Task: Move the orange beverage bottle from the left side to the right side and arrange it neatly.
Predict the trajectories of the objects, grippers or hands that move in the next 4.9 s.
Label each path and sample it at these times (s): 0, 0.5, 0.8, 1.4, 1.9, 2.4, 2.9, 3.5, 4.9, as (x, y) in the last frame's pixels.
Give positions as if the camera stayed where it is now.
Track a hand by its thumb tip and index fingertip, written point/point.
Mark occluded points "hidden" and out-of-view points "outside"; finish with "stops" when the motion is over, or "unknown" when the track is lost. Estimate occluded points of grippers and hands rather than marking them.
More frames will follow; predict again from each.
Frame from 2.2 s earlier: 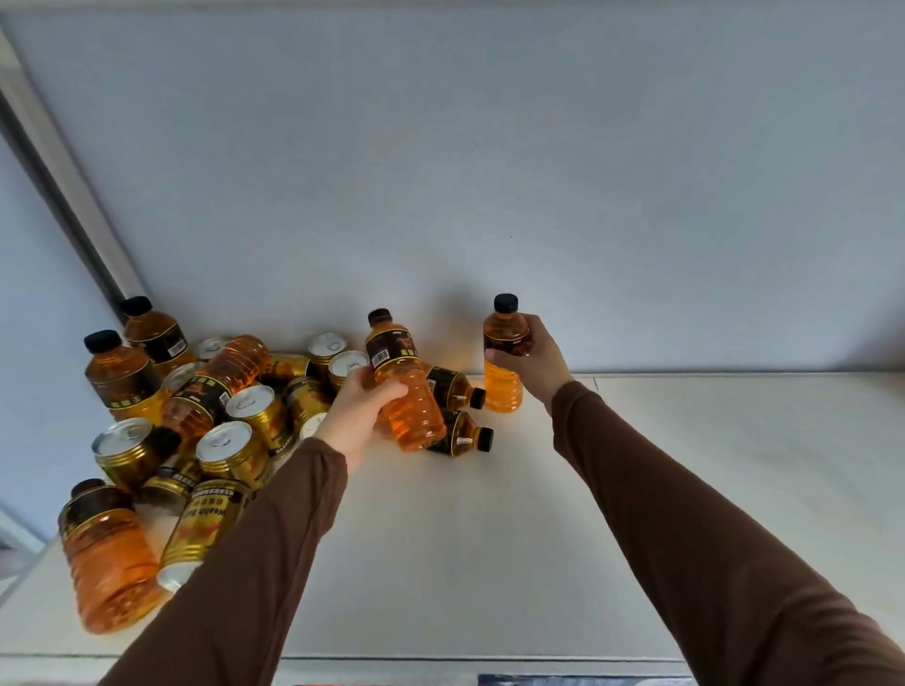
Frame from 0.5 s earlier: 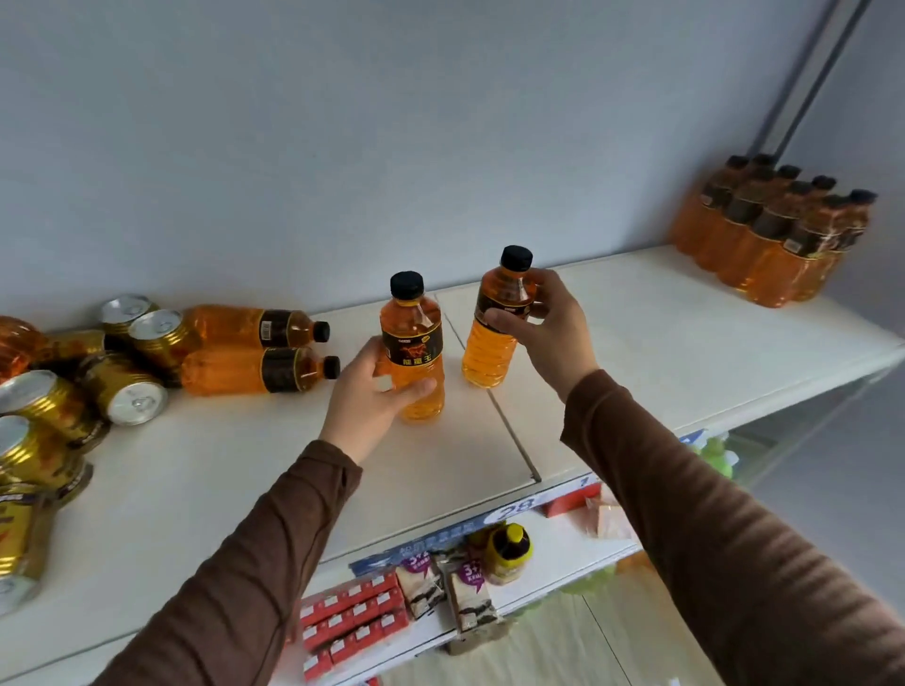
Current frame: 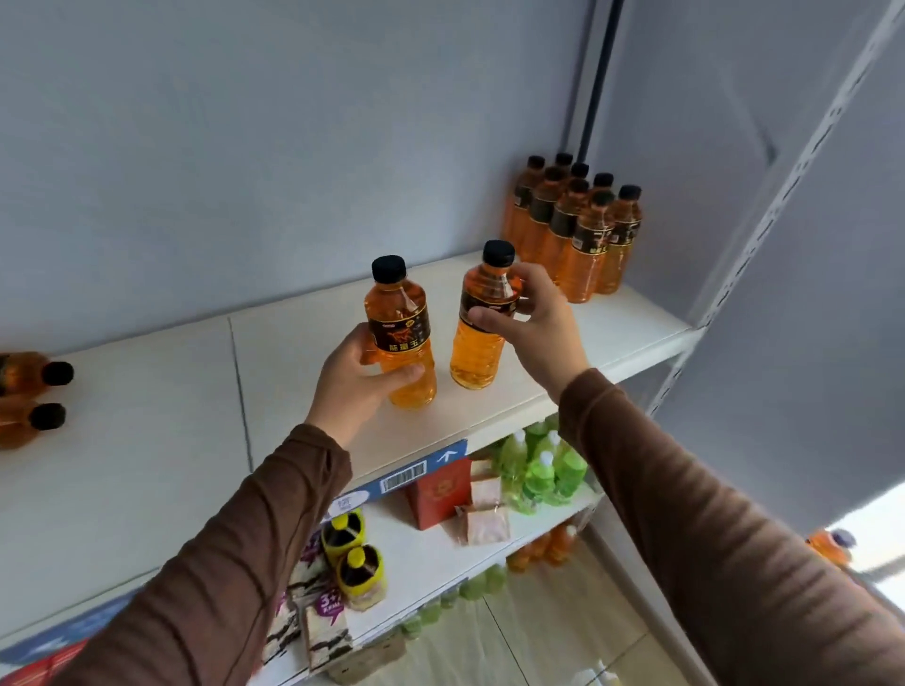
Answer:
orange drink bottle with black cap: (402, 334) (463, 279) (468, 253) (463, 218) (466, 222) (467, 222) (469, 222) (471, 222) (477, 215)
orange drink bottle with black cap: (485, 315) (527, 266) (519, 223) (495, 210) (492, 214) (493, 213) (499, 214) stops
left hand: (422, 365)/(398, 329) (480, 300)/(462, 271) (488, 269)/(468, 244) (485, 232)/(461, 218) (486, 237)/(464, 220) (488, 234)/(465, 217) (489, 236)/(467, 216) (493, 237)/(469, 220) (417, 287)/(394, 247)
right hand: (472, 312)/(498, 272) (520, 257)/(541, 224) (513, 212)/(527, 184) (494, 199)/(508, 170) (495, 204)/(505, 182) (503, 190)/(500, 155) (509, 192)/(497, 165) (508, 178)/(498, 171) (456, 213)/(443, 184)

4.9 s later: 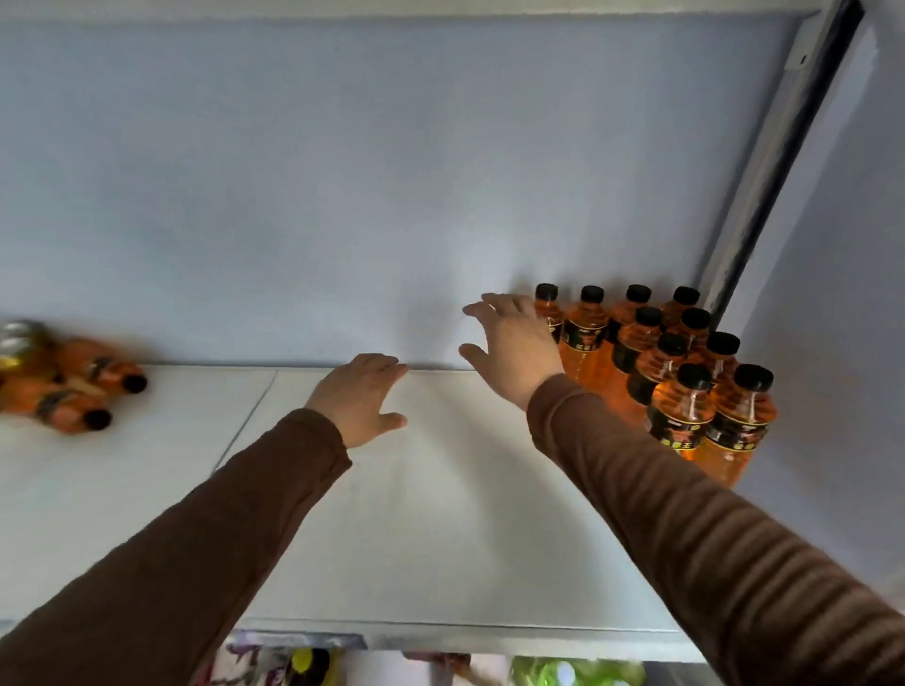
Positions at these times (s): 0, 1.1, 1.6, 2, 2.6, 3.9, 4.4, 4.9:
orange drink bottle with black cap: (93, 366) (93, 366) (87, 370) (148, 375) (114, 382) (145, 409) (294, 479) (437, 442)
orange drink bottle with black cap: (54, 406) (54, 406) (49, 413) (58, 406) (65, 387) (62, 430) (228, 592) (484, 507)
left hand: (408, 411)/(406, 357) outside (4, 391)/(27, 349) (90, 385)/(124, 351) (41, 382)/(82, 352) (89, 452)/(107, 404) (252, 556)/(272, 488) (429, 497)/(433, 443)
right hand: (465, 344)/(468, 306) (42, 434)/(78, 386) (43, 441)/(71, 394) (58, 425)/(98, 390) (50, 364)/(108, 354) (78, 407)/(128, 378) (253, 540)/(319, 496) (475, 467)/(540, 424)

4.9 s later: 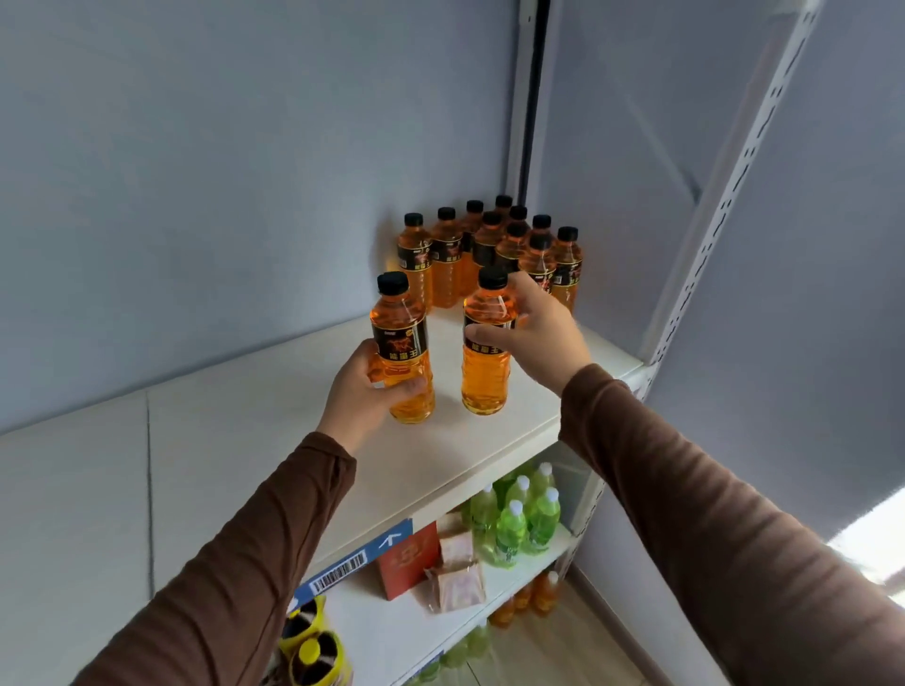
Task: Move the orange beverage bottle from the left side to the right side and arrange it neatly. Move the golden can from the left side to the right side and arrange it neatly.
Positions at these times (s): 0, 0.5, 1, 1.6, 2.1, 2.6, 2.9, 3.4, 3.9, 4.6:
orange drink bottle with black cap: (402, 348) (429, 303) (433, 288) (435, 279) (437, 279) (438, 282) (438, 282) (438, 282) hidden hidden
orange drink bottle with black cap: (488, 341) (478, 265) (487, 260) (481, 256) (483, 255) (503, 258) (503, 258) hidden hidden hidden
left hand: (424, 379)/(403, 346) (453, 325)/(430, 300) (456, 305)/(427, 287) (457, 295)/(427, 280) (456, 299)/(427, 283) (404, 345)/(379, 310) (327, 407)/(294, 365) outside outside outside
right hand: (464, 326)/(489, 284) (460, 268)/(456, 215) (469, 266)/(458, 216) (467, 260)/(455, 217) (468, 260)/(454, 215) (440, 244)/(431, 213) (367, 336)/(349, 295) (41, 548)/(37, 473) outside outside

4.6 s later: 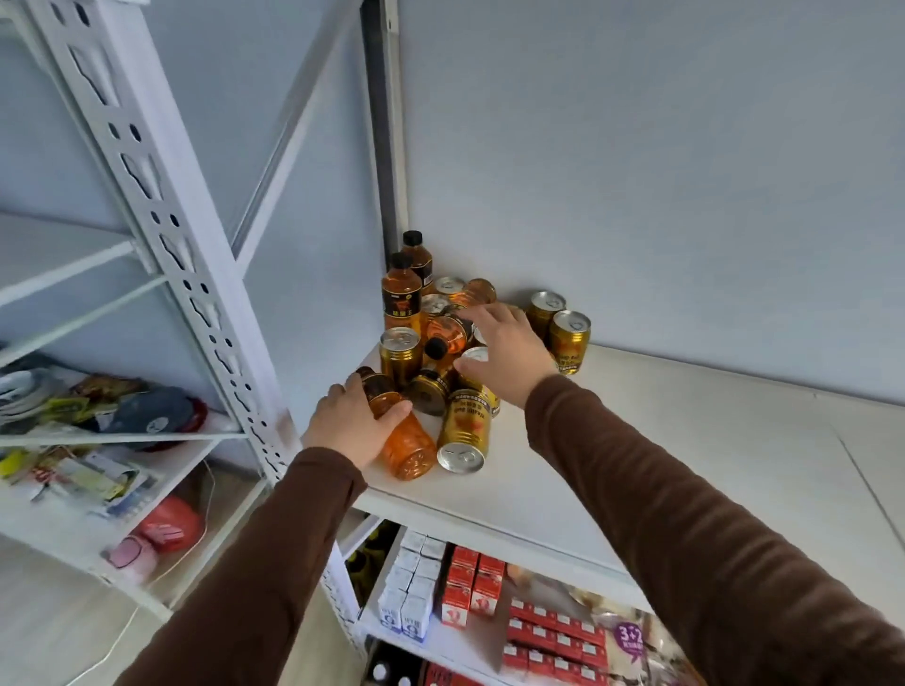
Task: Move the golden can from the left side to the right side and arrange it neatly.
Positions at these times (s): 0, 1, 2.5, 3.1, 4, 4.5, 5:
orange drink bottle with black cap: (396, 427) (375, 349) (558, 409) (621, 418) outside outside outside
orange drink bottle with black cap: (455, 325) (484, 263) (609, 386) (702, 422) outside outside outside
left hand: (406, 399)/(358, 378) (404, 357)/(329, 282) (566, 451)/(555, 398) (630, 470)/(610, 420) outside outside outside
right hand: (460, 360)/(462, 311) (471, 259)/(482, 236) (607, 376)/(620, 341) (701, 416)/(739, 375) outside outside outside

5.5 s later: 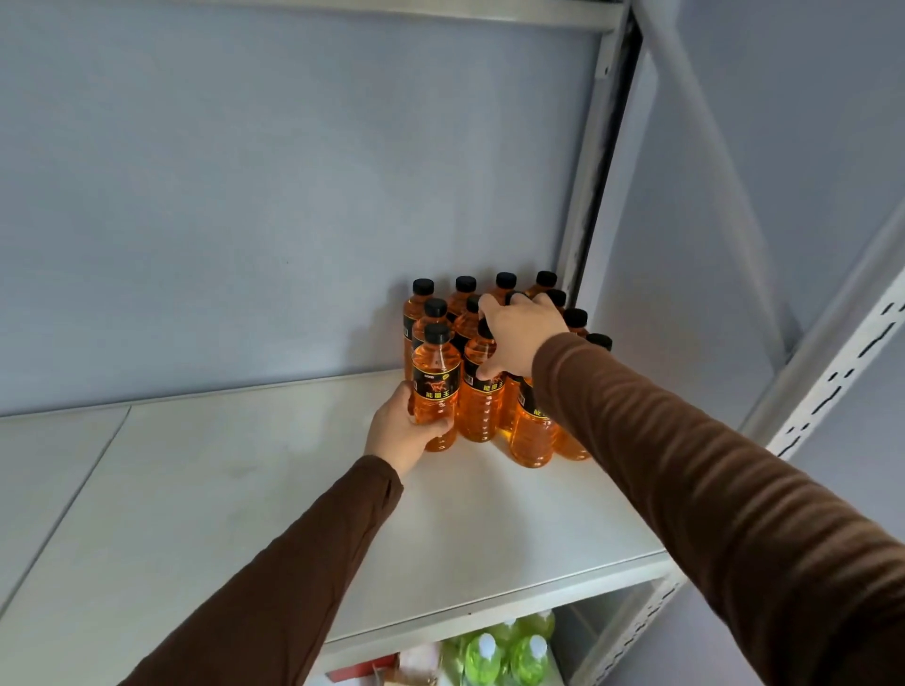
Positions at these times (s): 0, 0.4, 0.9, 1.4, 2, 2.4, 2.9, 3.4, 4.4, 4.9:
left hand: (455, 415)/(431, 386) (457, 415)/(430, 386) (422, 447)/(405, 400) (237, 503)/(219, 440) outside outside outside outside outside outside
right hand: (478, 373)/(486, 307) (480, 373)/(491, 306) (475, 378)/(491, 310) (303, 478)/(316, 407) outside outside outside outside outside outside

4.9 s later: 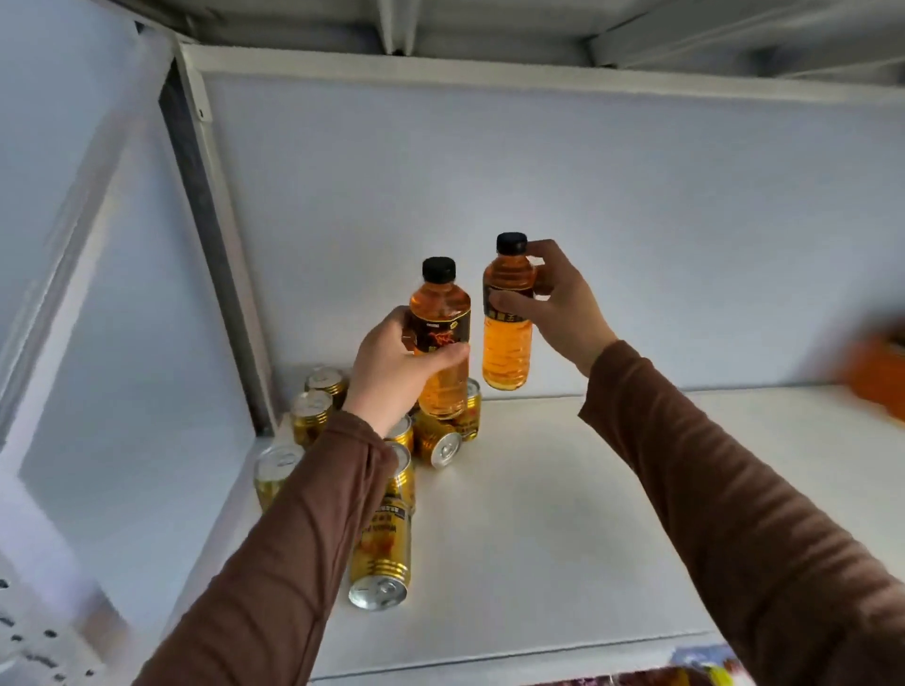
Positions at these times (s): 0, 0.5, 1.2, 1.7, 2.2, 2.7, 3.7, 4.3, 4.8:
orange drink bottle with black cap: (440, 337) (504, 441) (499, 441) (520, 443) (756, 480) outside outside outside outside
orange drink bottle with black cap: (508, 311) (564, 424) (557, 428) (586, 437) (886, 506) outside outside outside outside
left hand: (468, 342)/(437, 317) (530, 452)/(506, 417) (524, 483)/(492, 436) (540, 487)/(511, 447) (785, 547)/(741, 494) outside outside outside outside
right hand: (495, 295)/(511, 259) (568, 414)/(566, 377) (552, 439)/(569, 373) (581, 431)/(596, 388) (880, 500)/outside outside outside outside outside

